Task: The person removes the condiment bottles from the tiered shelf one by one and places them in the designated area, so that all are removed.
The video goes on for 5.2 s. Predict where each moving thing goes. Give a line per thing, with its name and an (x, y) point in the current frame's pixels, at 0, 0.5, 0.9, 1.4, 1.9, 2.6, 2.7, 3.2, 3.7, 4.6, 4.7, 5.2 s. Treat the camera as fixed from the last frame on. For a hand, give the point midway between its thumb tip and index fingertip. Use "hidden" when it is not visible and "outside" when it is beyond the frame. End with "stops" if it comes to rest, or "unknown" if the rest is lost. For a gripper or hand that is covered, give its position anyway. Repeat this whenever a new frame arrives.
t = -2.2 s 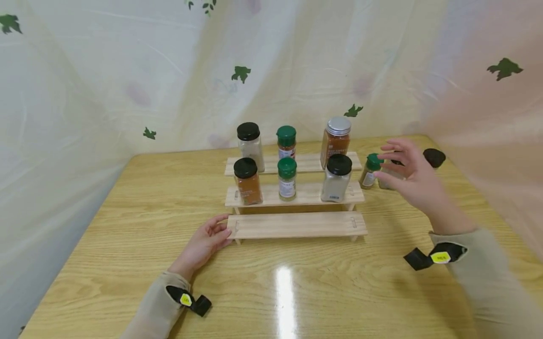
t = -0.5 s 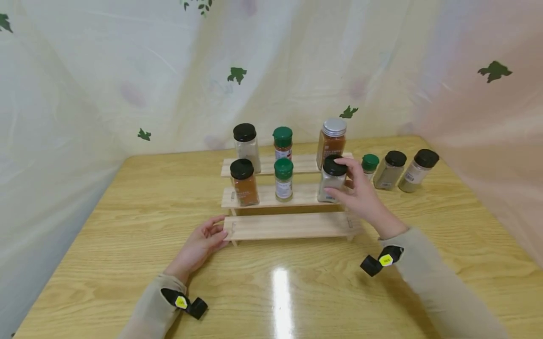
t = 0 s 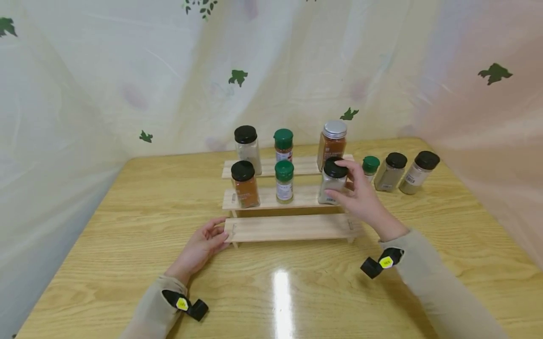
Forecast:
black-lidded square jar of pale powder: (333, 181) (334, 183) (336, 184) (345, 195) (357, 208) (379, 203) (380, 202) (382, 198) (377, 195) (373, 190) stops
right hand: (333, 177) (335, 179) (338, 181) (349, 194) (360, 205) (380, 201) (382, 199) (384, 195) (380, 191) (377, 186) stops

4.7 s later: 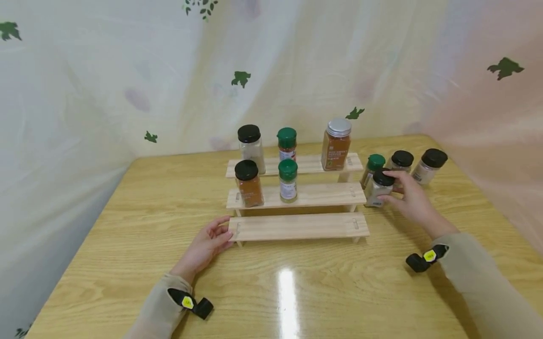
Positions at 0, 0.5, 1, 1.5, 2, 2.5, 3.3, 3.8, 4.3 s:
right hand: (383, 185) (383, 185) (387, 180) (388, 175) (366, 182) (332, 188) (308, 180) (296, 179) (287, 179)

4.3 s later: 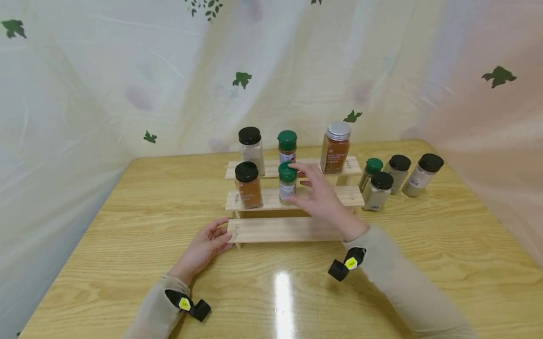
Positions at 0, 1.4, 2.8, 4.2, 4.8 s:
green-capped bottle of pale seasoning with white label: (288, 184) (288, 183) (327, 190) (414, 181) (418, 183)
right hand: (287, 181) (289, 180) (329, 188) (417, 178) (420, 179)

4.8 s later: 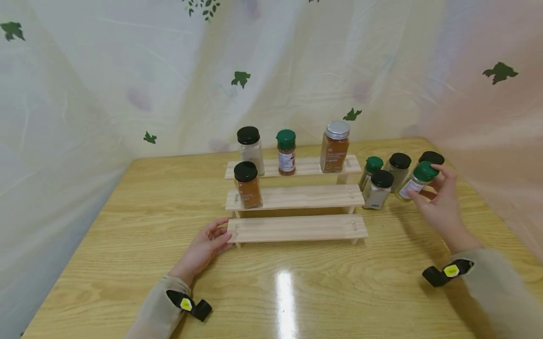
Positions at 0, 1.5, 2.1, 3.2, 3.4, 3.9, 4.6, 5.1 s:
green-capped bottle of pale seasoning with white label: (417, 182) (404, 192) (399, 190) stops
right hand: (420, 177) (407, 188) (409, 185) (384, 173) (357, 180) (312, 186) (262, 182) (247, 184)

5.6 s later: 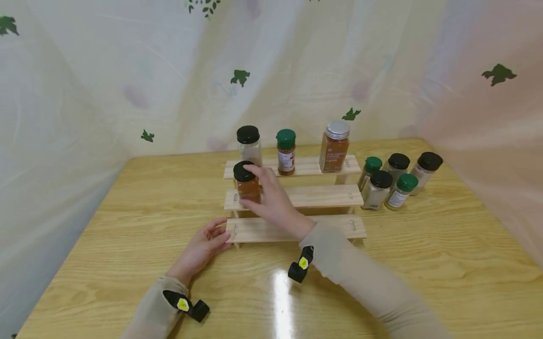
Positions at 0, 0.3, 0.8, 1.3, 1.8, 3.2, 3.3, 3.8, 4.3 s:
black-lidded square jar of orange-brown spice: (247, 185) (247, 184) (247, 186) (263, 191) (301, 194) (387, 209) (393, 211) (416, 212) (434, 210)
right hand: (243, 183) (242, 183) (242, 185) (258, 187) (300, 190) (388, 207) (394, 208) (417, 208) (436, 203)

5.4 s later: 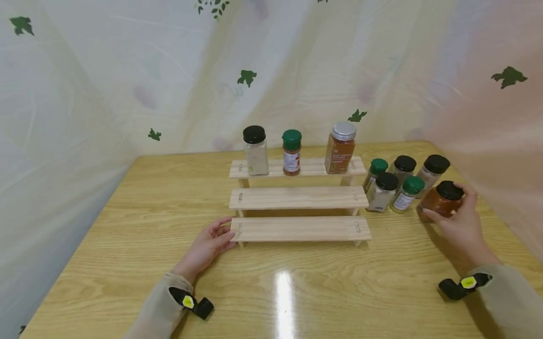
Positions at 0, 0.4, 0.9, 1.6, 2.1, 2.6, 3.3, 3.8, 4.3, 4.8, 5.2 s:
right hand: (442, 196) (440, 195) (439, 193) (439, 193) (446, 188) (458, 182) (431, 180) (404, 177) (379, 163) (361, 145) (348, 141)

